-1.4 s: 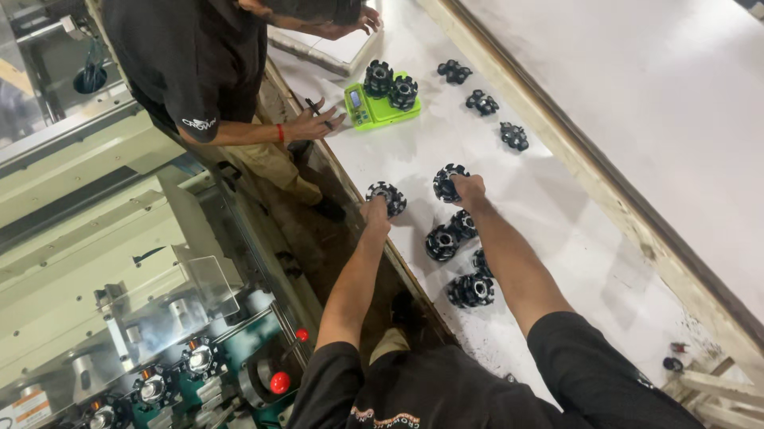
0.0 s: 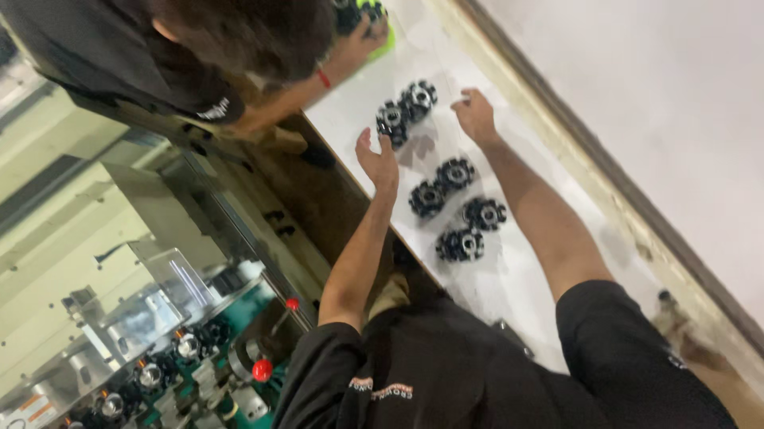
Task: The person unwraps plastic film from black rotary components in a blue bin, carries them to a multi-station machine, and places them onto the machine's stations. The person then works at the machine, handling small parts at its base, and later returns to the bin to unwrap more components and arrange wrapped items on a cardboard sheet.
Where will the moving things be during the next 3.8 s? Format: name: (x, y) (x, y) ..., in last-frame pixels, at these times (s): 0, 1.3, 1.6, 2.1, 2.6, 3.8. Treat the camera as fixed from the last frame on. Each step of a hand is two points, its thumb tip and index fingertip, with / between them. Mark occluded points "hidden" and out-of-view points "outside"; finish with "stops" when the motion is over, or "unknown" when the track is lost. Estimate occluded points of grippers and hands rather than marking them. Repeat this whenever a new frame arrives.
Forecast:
black rotary component: (485, 214) (479, 290) (399, 342) outside (238, 427) (270, 426)
black rotary component: (460, 245) (425, 309) (354, 359) outside outside outside
left hand: (387, 135)/(367, 127) (440, 318)/(419, 286) (371, 363)/(342, 342) outside outside/(205, 415) (265, 384)/(276, 378)
right hand: (447, 95)/(459, 80) (488, 282)/(463, 284) (403, 336)/(386, 328) outside outside/(257, 390) (272, 421)/(273, 418)

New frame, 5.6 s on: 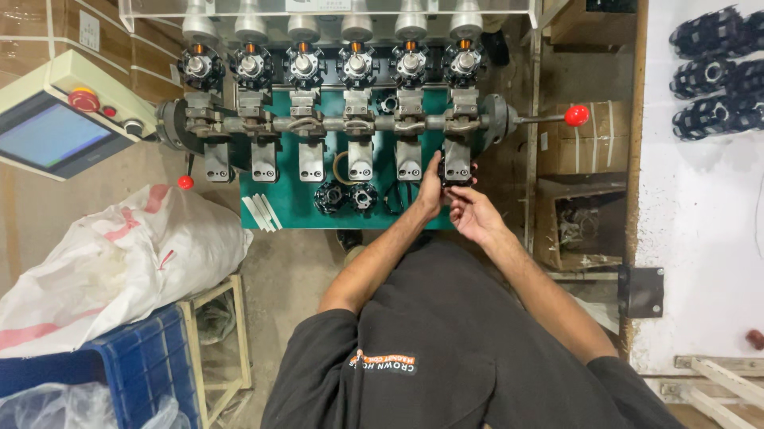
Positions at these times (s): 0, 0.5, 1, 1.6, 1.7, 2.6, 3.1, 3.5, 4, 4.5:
black rotary component: (363, 197) (355, 197) (398, 207) (409, 178) stops
black rotary component: hidden hidden hidden (361, 197) (361, 197) (353, 189) (363, 173) stops
black rotary component: (331, 198) (331, 198) (331, 198) (331, 198) (331, 198) (331, 198) (331, 198) (360, 211) (353, 218) (318, 183)
left hand: (439, 144)/(476, 151) (372, 190)/(375, 167) (384, 199)/(383, 170) (399, 143)/(433, 154) (399, 151)/(428, 157) (335, 158)/(341, 153) (356, 143)/(388, 150) (382, 216)/(382, 203) (358, 190)/(339, 195) (295, 168)/(325, 160)
right hand: (454, 183)/(448, 182) (419, 212)/(413, 211) (398, 206)/(397, 211) (406, 182)/(406, 182) (408, 187)/(402, 184) (361, 185)/(355, 186) (364, 182)/(359, 181) (399, 229)/(393, 230) (350, 226)/(348, 220) (327, 192)/(324, 192)

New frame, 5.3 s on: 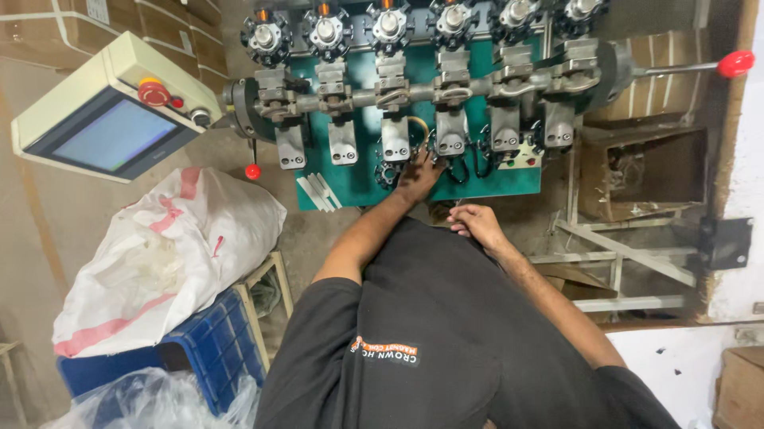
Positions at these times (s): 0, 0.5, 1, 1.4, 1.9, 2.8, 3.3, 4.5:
black rotary component: (424, 164) (414, 187) (349, 159) (347, 159) stops
black rotary component: (388, 174) (388, 174) (384, 173) (382, 172) (378, 171) (290, 167) stops
left hand: (444, 169)/(451, 151) (409, 159)/(416, 176) (327, 134)/(365, 131) (337, 131)/(375, 131) (407, 185)/(400, 160) (279, 148)/(314, 140) (290, 132)/(326, 133) (450, 194)/(436, 200)
right hand: (451, 207)/(444, 207) (413, 191)/(421, 188) (351, 169)/(349, 168) (357, 177)/(351, 173) (433, 200)/(426, 201) (300, 171)/(299, 172) (304, 172)/(300, 173) (390, 210)/(385, 201)

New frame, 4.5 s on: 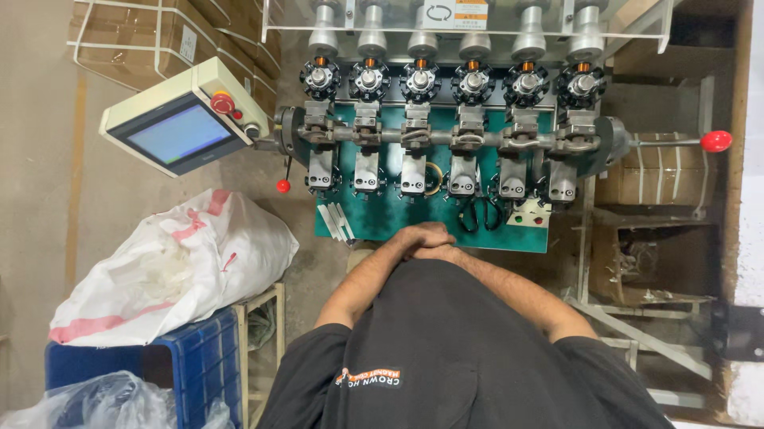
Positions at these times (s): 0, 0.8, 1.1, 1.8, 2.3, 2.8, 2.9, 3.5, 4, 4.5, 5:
roll of masking tape: (427, 178) (427, 178) (430, 175) (384, 230) (395, 247) (403, 270) (402, 266) (398, 257) (389, 263) (394, 252) (375, 259)
left hand: (460, 242)/(446, 247) (460, 240)/(450, 246) (414, 193)/(406, 186) (373, 204)/(390, 216) (399, 243)/(398, 244) (411, 210)/(406, 209) (413, 209)/(408, 205) (416, 251)/(410, 253) (399, 212)/(392, 208) (404, 256)/(398, 260) (389, 204)/(383, 194)
right hand: (401, 247)/(398, 239) (406, 254)/(399, 236) (416, 207)/(417, 185) (383, 240)/(379, 223) (384, 245)/(393, 233) (403, 234)/(402, 239) (406, 234)/(404, 235) (403, 244)/(396, 234) (394, 232)/(390, 234) (393, 245)/(393, 229) (377, 229)/(377, 232)

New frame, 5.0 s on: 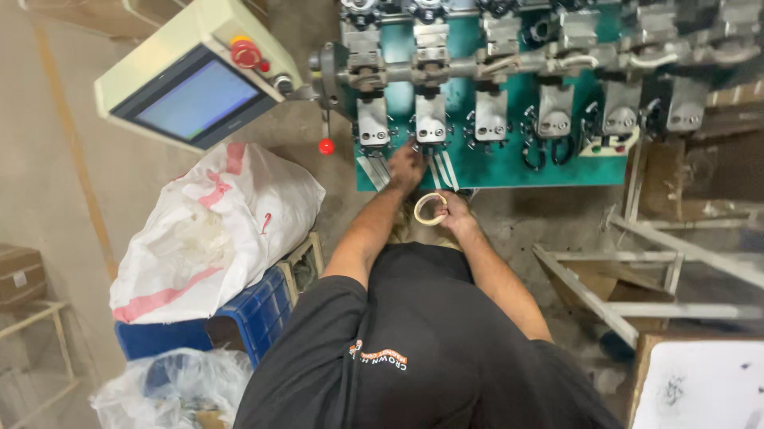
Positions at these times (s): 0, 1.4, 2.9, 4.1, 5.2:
roll of masking tape: (431, 210) (436, 208) (452, 176) hidden hidden
left hand: (438, 144)/(430, 132) (435, 147)/(427, 132) (227, 428)/outside outside outside
right hand: (427, 174)/(428, 178) (428, 180)/(425, 182) (344, 254)/(335, 248) (204, 404)/(199, 405) outside

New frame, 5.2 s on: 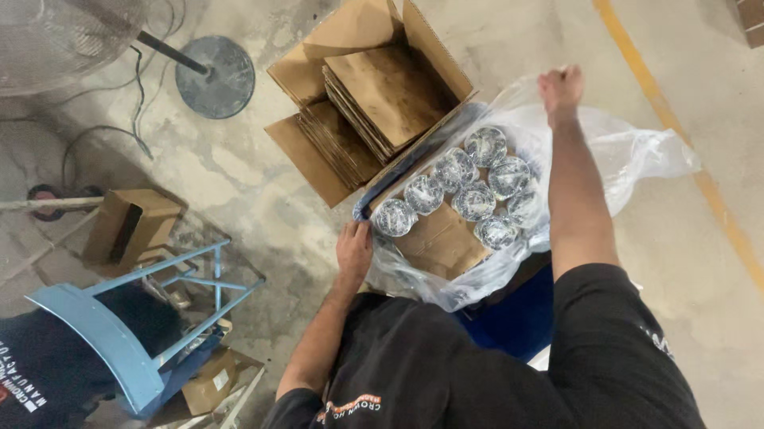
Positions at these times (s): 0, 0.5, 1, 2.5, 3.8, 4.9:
large clear plastic bag: (513, 197) (496, 217) (523, 229) stops
film-wrapped black component: (526, 210) (526, 210) (529, 201) (567, 367) stops
film-wrapped black component: (510, 178) (510, 178) (510, 178) (516, 183) (520, 294) (520, 294)
film-wrapped black component: (497, 230) (497, 230) (497, 230) (497, 230) (503, 226) (498, 326)
crumpled plastic film: hidden hidden hidden (531, 324) (500, 334) (493, 361)
left hand: (373, 228)/(369, 220) (378, 243)/(370, 223) (523, 219)/(545, 188) (529, 185)/(520, 178) (500, 237)/(502, 224) (496, 305)/(491, 311)
right hand: (543, 57)/(548, 63) (546, 140)/(549, 152) (564, 279)/(554, 278) (552, 307)/(567, 296) (516, 312)/(509, 314) (502, 327)/(495, 323)

